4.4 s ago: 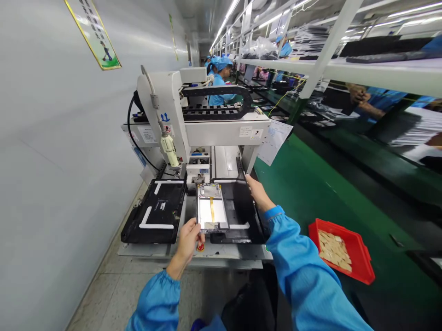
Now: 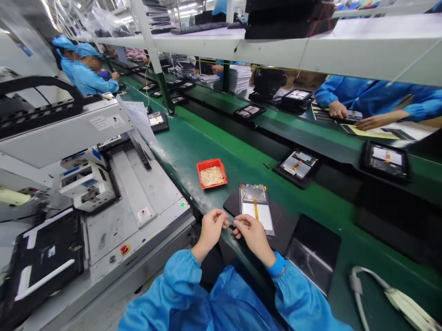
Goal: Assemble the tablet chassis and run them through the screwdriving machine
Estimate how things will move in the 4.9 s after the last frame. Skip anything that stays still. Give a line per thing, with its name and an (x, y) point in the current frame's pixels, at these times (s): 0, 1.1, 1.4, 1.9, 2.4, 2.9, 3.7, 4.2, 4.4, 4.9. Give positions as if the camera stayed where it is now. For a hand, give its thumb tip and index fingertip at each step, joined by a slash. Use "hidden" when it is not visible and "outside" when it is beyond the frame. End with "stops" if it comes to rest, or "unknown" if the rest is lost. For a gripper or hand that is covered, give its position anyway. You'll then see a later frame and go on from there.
tablet chassis with yellow ribbon cable: (110, 143) (110, 143) (110, 143) (110, 143) (110, 143) (110, 143) (110, 143) (110, 143) (110, 143) (92, 190)
tablet chassis with yellow ribbon cable: (256, 209) (256, 209) (256, 209) (256, 209) (256, 209) (256, 209) (256, 209) (253, 215) (153, 225) (59, 264)
small black adhesive strip: (230, 223) (232, 223) (232, 223) (232, 222) (268, 228) (263, 233) (264, 233) hidden hidden hidden
left hand: (226, 215)/(226, 217) (228, 226)/(233, 230) (229, 227)/(232, 231) (228, 229)/(232, 232) (210, 175)/(211, 175) (223, 211)/(230, 210) (249, 247)/(256, 238) (239, 232)/(235, 237) (147, 256)/(153, 260) (72, 296)/(82, 293)
right hand: (235, 221)/(235, 222) (232, 223)/(234, 223) (233, 224)/(235, 224) (232, 225)/(234, 224) (273, 233)/(267, 228) (266, 242)/(258, 239) (277, 244)/(264, 233) (291, 227)/(282, 218) (193, 196)/(189, 192) (108, 195)/(108, 183)

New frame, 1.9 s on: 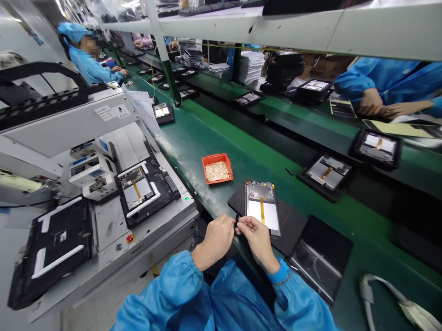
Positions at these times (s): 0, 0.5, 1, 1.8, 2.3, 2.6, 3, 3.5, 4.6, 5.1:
tablet chassis with yellow ribbon cable: (135, 188) (135, 188) (135, 188) (135, 188) (135, 188) (135, 188) (134, 179) (142, 165) (278, 217) (296, 212)
tablet chassis with yellow ribbon cable: (262, 207) (262, 207) (262, 207) (262, 207) (259, 214) (156, 219) (59, 252) (97, 189) (117, 137) (117, 137)
small black adhesive strip: (237, 220) (273, 228) (267, 234) (266, 233) hidden hidden hidden hidden hidden hidden
left hand: (232, 226)/(236, 230) (216, 170)/(217, 171) (228, 209)/(236, 207) (253, 246)/(261, 237) (244, 231)/(240, 236) (150, 249)/(157, 252) (81, 280)/(91, 278) (112, 203)/(119, 208) unknown
right hand: (237, 223)/(239, 222) (280, 234)/(273, 228) (271, 242)/(263, 238) (283, 245)/(270, 233) (300, 229)/(291, 219) (198, 191)/(194, 187) (114, 186)/(114, 175) (141, 158)/(144, 158) (290, 229)/(278, 218) (273, 215)/(277, 212)

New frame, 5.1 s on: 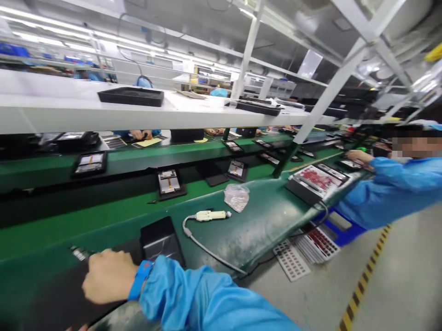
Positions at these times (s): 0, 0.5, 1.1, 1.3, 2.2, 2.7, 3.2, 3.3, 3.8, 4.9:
tablet chassis with yellow ribbon cable: (86, 259) (105, 275) (211, 164) (210, 167) (206, 169) hidden hidden hidden hidden hidden
tablet chassis with yellow ribbon cable: (168, 181) (168, 181) (168, 181) (168, 181) (145, 168) (94, 270) (76, 292) stops
small black adhesive strip: (152, 202) (152, 202) (152, 202) (152, 202) hidden hidden (125, 327) (128, 320) (132, 288) (128, 298)
right hand: (77, 286)/(89, 271) (123, 274)/(126, 263) (218, 162)/(220, 162) (198, 168)/(200, 166) (143, 164)/(149, 161) (90, 262)/(99, 243) outside outside outside outside

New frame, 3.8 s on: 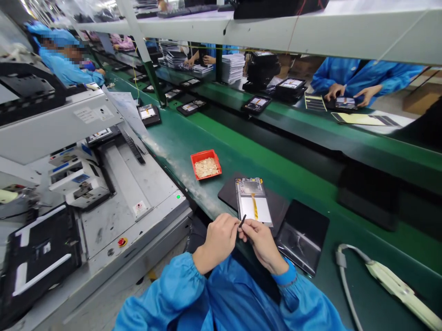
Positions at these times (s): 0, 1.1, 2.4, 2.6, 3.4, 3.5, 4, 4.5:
tablet chassis with yellow ribbon cable: (99, 135) (99, 135) (99, 135) (99, 135) (99, 135) (99, 135) (103, 182) (121, 168)
tablet chassis with yellow ribbon cable: (253, 201) (253, 201) (253, 201) (253, 201) (213, 207) (156, 214) (76, 247) (110, 188)
small black adhesive strip: (242, 221) (239, 218) (261, 225) (263, 226) hidden hidden hidden hidden
left hand: (236, 225)/(241, 227) (233, 224)/(234, 227) (245, 237)/(256, 229) (250, 239)/(259, 230) (191, 233)/(193, 239) (139, 245)/(145, 251) (69, 279)/(78, 278) (101, 203)/(106, 210)
right hand: (241, 223)/(240, 229) (237, 221)/(236, 229) (266, 234)/(257, 231) (271, 236)/(259, 228) (255, 187)/(252, 184) (189, 179)/(186, 176) (103, 189)/(100, 177) (130, 157)/(132, 150)

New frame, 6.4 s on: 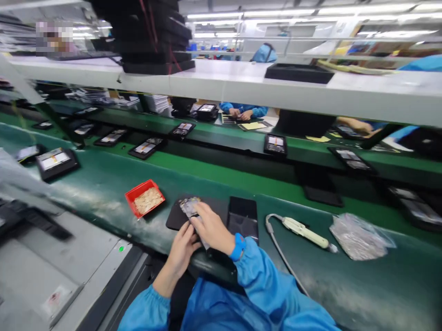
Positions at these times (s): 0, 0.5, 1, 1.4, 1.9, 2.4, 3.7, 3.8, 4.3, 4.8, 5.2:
tablet chassis with yellow ribbon cable: (195, 217) (229, 212) (286, 197) (330, 186) (330, 186) (330, 186) hidden hidden hidden hidden hidden
tablet chassis with yellow ribbon cable: (243, 219) (243, 219) (243, 219) (248, 220) (195, 209) (182, 213) (174, 210) stops
small black adhesive strip: hidden hidden hidden hidden hidden hidden (182, 229) (181, 229) (191, 217) (179, 225) (180, 227)
left hand: (193, 225)/(196, 219) (210, 223)/(205, 210) (224, 244)/(220, 238) (234, 249)/(229, 242) (196, 215)/(200, 213) (173, 229)/(177, 221) (179, 230)/(183, 232) (177, 229)/(181, 231) (140, 193)/(145, 195) (178, 222)/(181, 224) (178, 223)/(181, 224)
right hand: (195, 217)/(191, 204) (252, 210)/(249, 202) unknown

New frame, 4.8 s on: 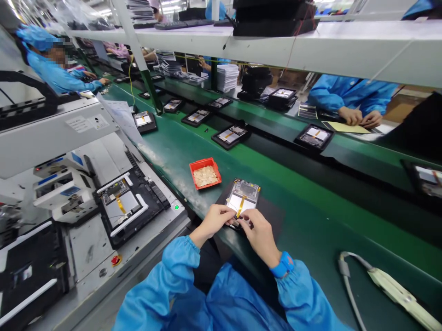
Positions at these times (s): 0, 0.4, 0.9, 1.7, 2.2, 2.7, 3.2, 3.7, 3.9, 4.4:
tablet chassis with yellow ribbon cable: (119, 202) (119, 202) (119, 202) (119, 202) (119, 202) (119, 202) (119, 202) (119, 202) (119, 202) (118, 193)
tablet chassis with yellow ribbon cable: (242, 202) (242, 202) (242, 202) (242, 202) (248, 206) (161, 203) (145, 206) (131, 221) (89, 240) (28, 270)
left hand: (238, 214)/(238, 216) (237, 215)/(237, 216) (214, 218)/(220, 215) (223, 231)/(233, 225) (237, 218)/(231, 223) (163, 232)/(169, 235) (152, 233)/(157, 240) (132, 248)/(141, 247) (94, 273)/(104, 269) (48, 299)/(63, 295)
right hand: (240, 219)/(239, 219) (244, 225)/(241, 226) (240, 231)/(234, 229) (250, 235)/(241, 225) (264, 237)/(257, 236) (188, 216)/(183, 212) (148, 212)/(148, 210) (198, 169)/(197, 171) (168, 174)/(171, 176) (97, 201)/(93, 190)

